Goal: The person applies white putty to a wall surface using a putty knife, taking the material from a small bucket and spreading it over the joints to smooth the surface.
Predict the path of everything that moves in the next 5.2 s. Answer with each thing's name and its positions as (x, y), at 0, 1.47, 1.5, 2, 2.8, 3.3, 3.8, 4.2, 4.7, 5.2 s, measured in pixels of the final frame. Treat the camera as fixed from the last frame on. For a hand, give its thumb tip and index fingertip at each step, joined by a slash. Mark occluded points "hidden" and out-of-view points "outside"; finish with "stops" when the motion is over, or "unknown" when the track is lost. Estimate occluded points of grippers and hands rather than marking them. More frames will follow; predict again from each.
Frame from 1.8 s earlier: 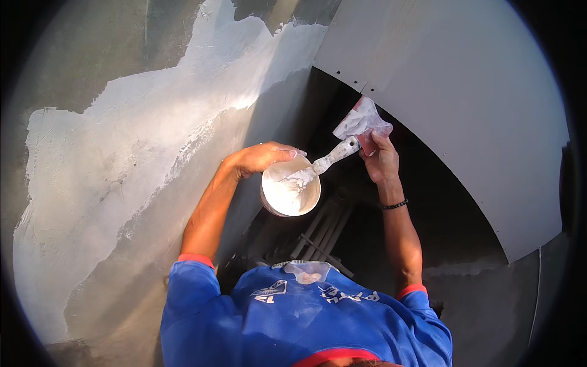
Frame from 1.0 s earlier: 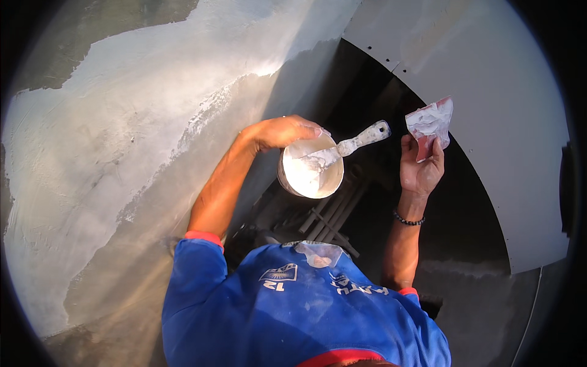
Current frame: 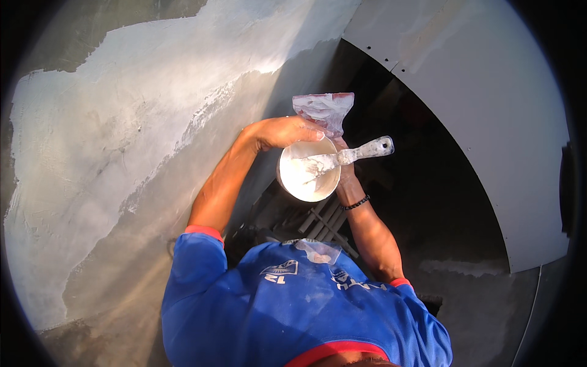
small white putty bucket: (309, 169) (303, 167) (302, 167) (304, 167) (313, 164) (315, 160) stops
narrow metal putty knife: (347, 157) (334, 153) (334, 153) (326, 158) (346, 167) (362, 156) (441, 9) outside outside outside
wide red plastic scraper: (324, 112) (320, 123) (319, 124) (321, 121) (330, 113) (324, 108) stops
left hand: (323, 138)/(326, 140) (313, 139)/(315, 145) (314, 139)/(314, 145) (317, 135)/(314, 140) (329, 129)/(328, 137) (323, 123)/(326, 130) (321, 121)/(324, 132) (322, 123)/(325, 134) (319, 125)/(321, 137) (322, 123)/(325, 133)
right hand: (324, 136)/(316, 125) (357, 155)/(357, 151) (357, 156)/(356, 150) (348, 160)/(346, 152) (367, 176)/(359, 160) (372, 179)/(368, 168) (452, 34)/(454, 37) outside/(465, 4) outside (489, 0)/(496, 17)

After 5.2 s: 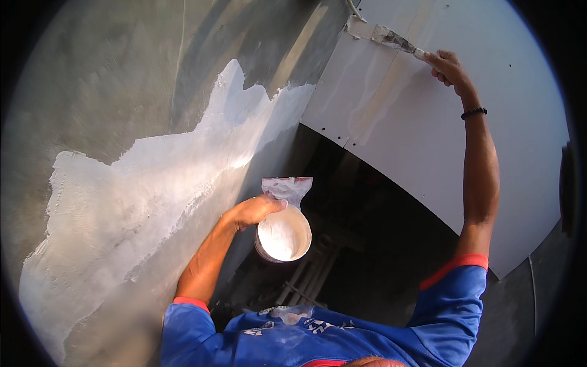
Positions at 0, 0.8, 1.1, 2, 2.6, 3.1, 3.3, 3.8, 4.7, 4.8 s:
narrow metal putty knife: (410, 49) (307, 219) (305, 223) (310, 218) stops
wide red plastic scraper: (287, 190) (290, 191) (291, 193) (358, 142) (387, 7) (345, 59) (357, 22) (350, 33) (362, 21) (358, 18)
right hand: (426, 52)/(434, 65) (330, 215)/(323, 204) (323, 218)/(315, 202) (363, 152)/(357, 143) (396, 14)/(392, 6) (359, 59)/(356, 60) (372, 34)/(363, 27) (356, 44)/(352, 41) (377, 28)/(368, 19) (372, 27)/(363, 21)

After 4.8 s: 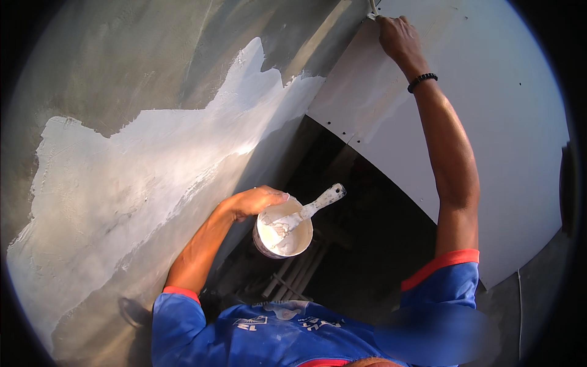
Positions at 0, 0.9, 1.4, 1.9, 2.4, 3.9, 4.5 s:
small white putty bucket: (283, 228) (284, 228) (279, 228) (280, 230) (281, 230) (268, 234) (281, 230)
narrow metal putty knife: (307, 211) (308, 211) (304, 211) (303, 213) (304, 213) (289, 216) (305, 214)
wide red plastic scraper: (375, 17) (317, 111) (420, 88) (438, 23) (442, 7) hidden (379, 103)
left hand: (288, 197)/(292, 204) (287, 196)/(293, 204) (284, 197)/(290, 205) (283, 199)/(288, 206) (285, 200)/(290, 206) (267, 204)/(273, 207) (285, 200)/(290, 204)
right hand: (388, 27)/(380, 20) (323, 116)/(328, 117) (431, 82)/(426, 82) (442, 35)/(442, 29) (453, 20)/(450, 10) (425, 8)/outside (370, 118)/(372, 106)

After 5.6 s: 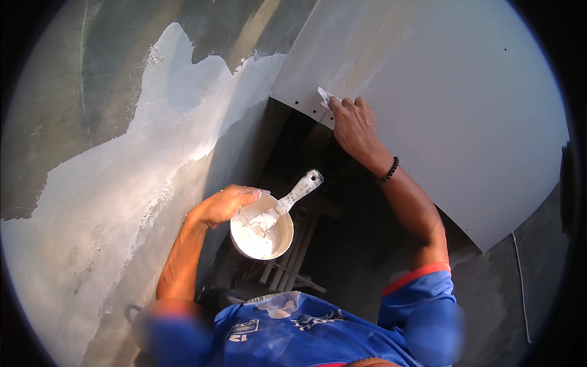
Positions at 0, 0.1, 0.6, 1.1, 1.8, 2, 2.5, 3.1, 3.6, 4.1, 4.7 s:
wide red plastic scraper: (328, 98) (335, 88) (372, 71) (360, 86) (338, 112) (351, 85) (374, 84) (326, 132) (336, 126) (384, 87) (339, 128)
right hand: (340, 115)/(337, 105) (359, 105)/(347, 93) (390, 90)/(374, 79) (421, 16)/(413, 5) (347, 133)/(336, 116) (367, 103)/(351, 92) (385, 104)/(376, 85) (323, 148)/(322, 132) (335, 144)/(331, 124) (380, 110)/(384, 89) (348, 133)/(342, 134)

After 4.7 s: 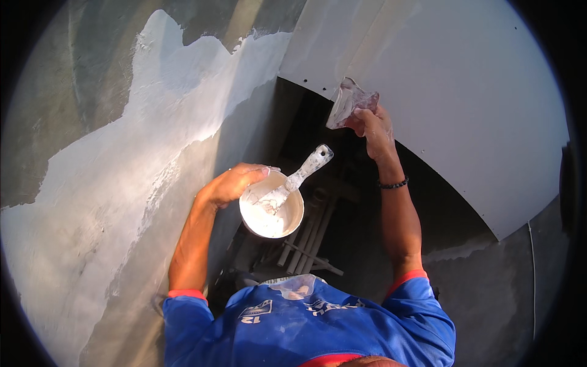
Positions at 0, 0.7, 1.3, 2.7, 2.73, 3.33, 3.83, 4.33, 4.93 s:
wide red plastic scraper: (350, 105) (299, 84) (360, 41) outside outside outside (358, 44) (363, 36) (365, 110)
right hand: (359, 110)/(353, 111) (296, 105)/(304, 81) (357, 55)/(353, 39) outside outside outside (375, 48)/(367, 34) (356, 51)/(356, 40) (379, 111)/(370, 107)

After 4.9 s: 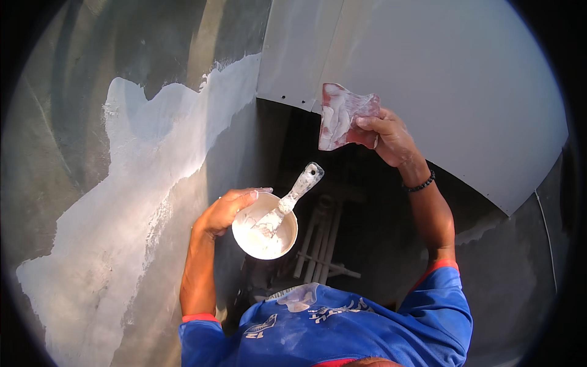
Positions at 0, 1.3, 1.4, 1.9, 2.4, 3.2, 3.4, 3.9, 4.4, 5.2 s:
wide red plastic scraper: (347, 117) (420, 88) (420, 88) (418, 76) (405, 35) outside outside outside outside (300, 56)
right hand: (361, 116)/(352, 114) (432, 92)/(427, 92) (430, 92)/(424, 91) (428, 79)/(420, 77) (414, 36)/(408, 40) outside outside outside outside (287, 77)/(290, 68)

